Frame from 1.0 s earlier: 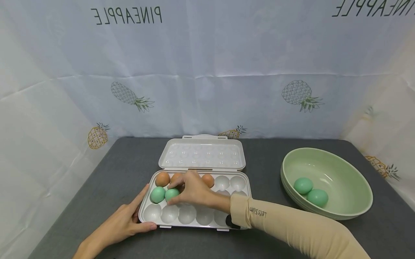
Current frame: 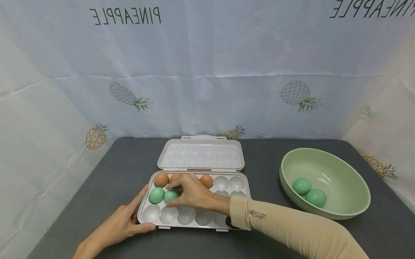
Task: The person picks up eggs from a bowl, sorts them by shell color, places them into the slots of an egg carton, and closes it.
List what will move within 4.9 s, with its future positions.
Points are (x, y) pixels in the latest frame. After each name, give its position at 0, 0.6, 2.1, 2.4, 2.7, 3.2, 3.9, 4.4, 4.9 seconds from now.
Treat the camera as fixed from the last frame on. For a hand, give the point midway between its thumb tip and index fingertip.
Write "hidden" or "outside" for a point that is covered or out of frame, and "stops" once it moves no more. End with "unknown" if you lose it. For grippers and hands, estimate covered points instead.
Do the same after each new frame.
green egg: (302, 186) (302, 186) (302, 186) (302, 186) (302, 186) (299, 183) (295, 180) (294, 179) (294, 173)
right hand: (163, 202) (183, 175) (293, 168) (307, 176) (306, 182) (302, 185) (294, 180) (294, 179) (295, 173)

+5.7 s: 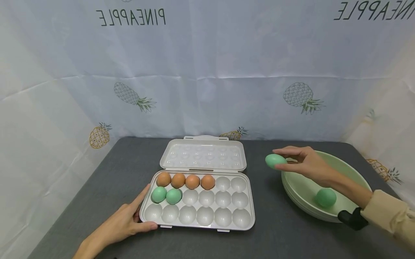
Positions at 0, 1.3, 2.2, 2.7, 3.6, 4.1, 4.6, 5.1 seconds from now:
green egg: (276, 161) (222, 170) (196, 190) (190, 196) stops
right hand: (276, 161) (221, 172) (191, 194) (185, 201) (185, 204) (193, 193) (218, 174) (266, 169)

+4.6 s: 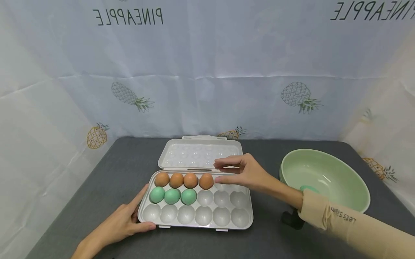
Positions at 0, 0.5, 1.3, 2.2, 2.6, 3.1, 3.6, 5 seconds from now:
green egg: (309, 189) (309, 189) (309, 189) (312, 191) (304, 185) (293, 178) (293, 174) (290, 153)
right hand: (216, 174) (264, 168) (314, 180) (310, 192) (303, 187) (291, 181) (293, 175) (291, 155)

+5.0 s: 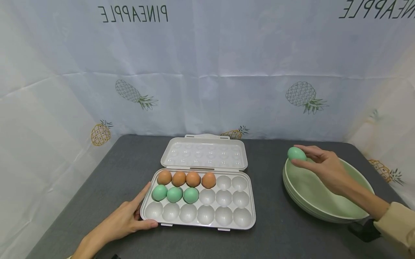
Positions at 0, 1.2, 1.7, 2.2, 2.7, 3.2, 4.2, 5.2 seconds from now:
green egg: (297, 155) (236, 169) (215, 186) (207, 193) stops
left hand: (152, 204) (152, 204) (151, 204) (152, 204) (152, 204) (152, 204) (151, 204) (153, 176)
right hand: (296, 155) (234, 170) (210, 189) (202, 197) (201, 201) (202, 201) (248, 173) (246, 174)

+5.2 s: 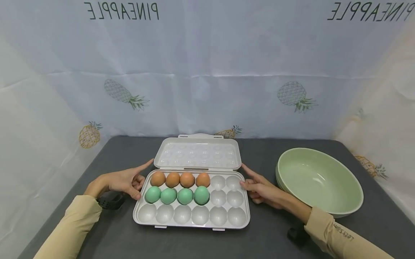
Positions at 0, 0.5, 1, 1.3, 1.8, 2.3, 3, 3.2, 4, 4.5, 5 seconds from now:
white egg carton with hinged lid: (198, 153) (197, 150) (196, 144) (195, 144) (189, 175) (189, 186) (189, 197) stops
left hand: (145, 178) (146, 177) (143, 177) (142, 178) (138, 176) (136, 175) (139, 204) (140, 212) (148, 223) (151, 224) (147, 229)
right hand: (240, 174) (241, 173) (242, 173) (243, 174) (241, 186) (245, 180) (237, 203) (233, 211) (228, 229) stops

